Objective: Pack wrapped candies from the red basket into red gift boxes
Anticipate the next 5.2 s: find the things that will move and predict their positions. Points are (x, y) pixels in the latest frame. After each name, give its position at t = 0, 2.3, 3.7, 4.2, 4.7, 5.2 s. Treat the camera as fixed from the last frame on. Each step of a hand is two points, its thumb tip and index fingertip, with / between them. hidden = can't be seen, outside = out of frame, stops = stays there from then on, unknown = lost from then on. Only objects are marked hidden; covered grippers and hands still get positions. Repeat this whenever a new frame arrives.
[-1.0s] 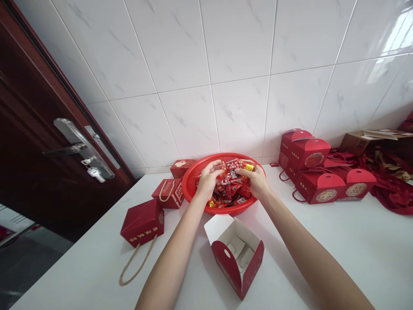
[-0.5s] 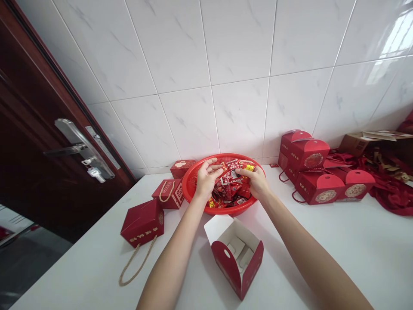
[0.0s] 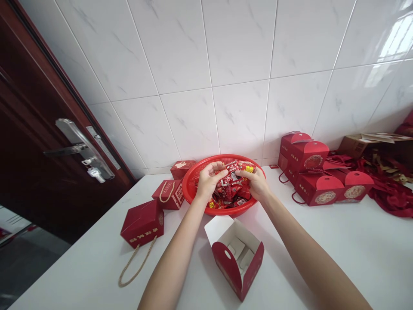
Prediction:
red gift box with gold emblem: (237, 256) (238, 287) (225, 273) (225, 278) (226, 277) (228, 274)
handful of red and yellow wrapped candies: (243, 171) (216, 255) (216, 279) (216, 279) hidden hidden
left hand: (229, 172)/(223, 165) (213, 270)/(217, 249) (209, 268)/(212, 246) (212, 274)/(219, 251) (218, 261)/(221, 252) (227, 263)/(235, 240)
right hand: (235, 172)/(238, 166) (218, 255)/(208, 256) unknown

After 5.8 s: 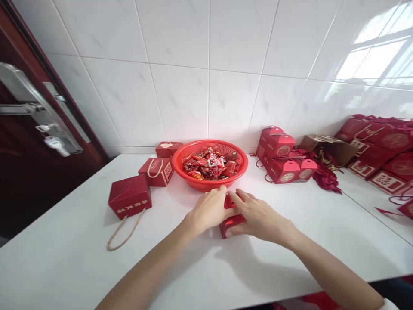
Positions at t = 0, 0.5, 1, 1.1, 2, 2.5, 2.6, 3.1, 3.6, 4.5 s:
red gift box with gold emblem: (230, 220) (262, 213) (301, 184) stops
red gift box with rope handles: (130, 196) (130, 196) (130, 196) (130, 196) (198, 185) (234, 228) (234, 228) (240, 232) (237, 232) (222, 217)
left hand: (242, 211)/(228, 203) (232, 203)/(227, 188) (152, 154)/(146, 148) (145, 159)/(136, 153) (184, 168)/(208, 154) (218, 186)/(224, 176) (228, 195)/(229, 189) (227, 252)/(230, 222) (212, 213)/(228, 212) (204, 196)/(211, 199)
right hand: (227, 234)/(227, 201) (265, 206)/(262, 194) (291, 177)/(299, 168) (291, 174)/(300, 164) (231, 200)/(229, 173) (230, 193)/(230, 196) (231, 197)/(230, 199) (239, 221)/(242, 215) (236, 204)/(233, 202) (245, 216)/(248, 214)

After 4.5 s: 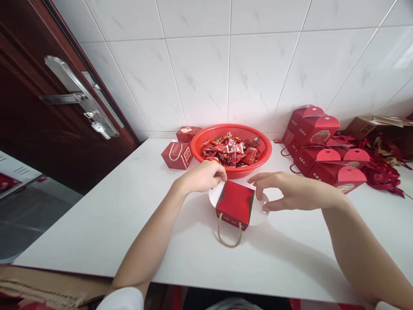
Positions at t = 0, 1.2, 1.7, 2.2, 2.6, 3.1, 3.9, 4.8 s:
red gift box with rope handles: (235, 205) (235, 204) (242, 203) (246, 210) (239, 202) stops
left hand: (218, 182)/(225, 185) (218, 186)/(218, 188) (236, 204)/(233, 197) unknown
right hand: (261, 206)/(265, 205) (260, 210)/(242, 199) (255, 195)/(251, 183) (259, 205)/(263, 189) (251, 196)/(260, 187) (257, 182)/(261, 176) (257, 160)/(256, 163) (243, 156)/(239, 155)

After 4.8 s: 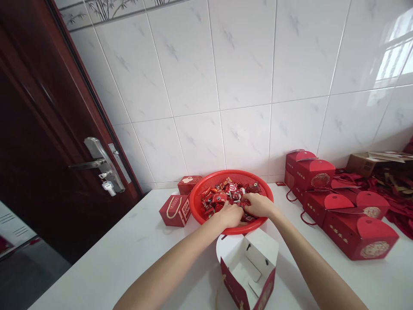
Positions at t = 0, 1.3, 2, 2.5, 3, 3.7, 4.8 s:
handful of red and white wrapped candies: hidden hidden hidden (230, 192) (237, 192) (244, 188) (245, 195)
left hand: (245, 224)/(238, 225) (239, 227)/(245, 217) (241, 221)/(241, 219) (229, 181)/(230, 189) unknown
right hand: (247, 207)/(242, 205) (246, 201)/(242, 196) (247, 200)/(243, 198) (242, 194)/(242, 193) (240, 190)/(239, 192) (242, 189)/(248, 191) (247, 201)/(245, 194)

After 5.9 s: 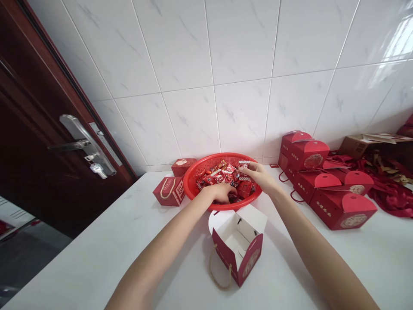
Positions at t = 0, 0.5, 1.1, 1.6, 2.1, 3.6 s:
left hand: (227, 204)/(235, 201) (232, 180)/(234, 177) (238, 173)/(238, 170) (237, 172)/(236, 166) (237, 171)/(237, 171) (229, 167)/(227, 175)
right hand: (237, 168)/(237, 169) (237, 168)/(237, 169) (236, 171)/(235, 170) (237, 169)/(236, 169) (238, 166)/(239, 166) (242, 161)/(245, 163)

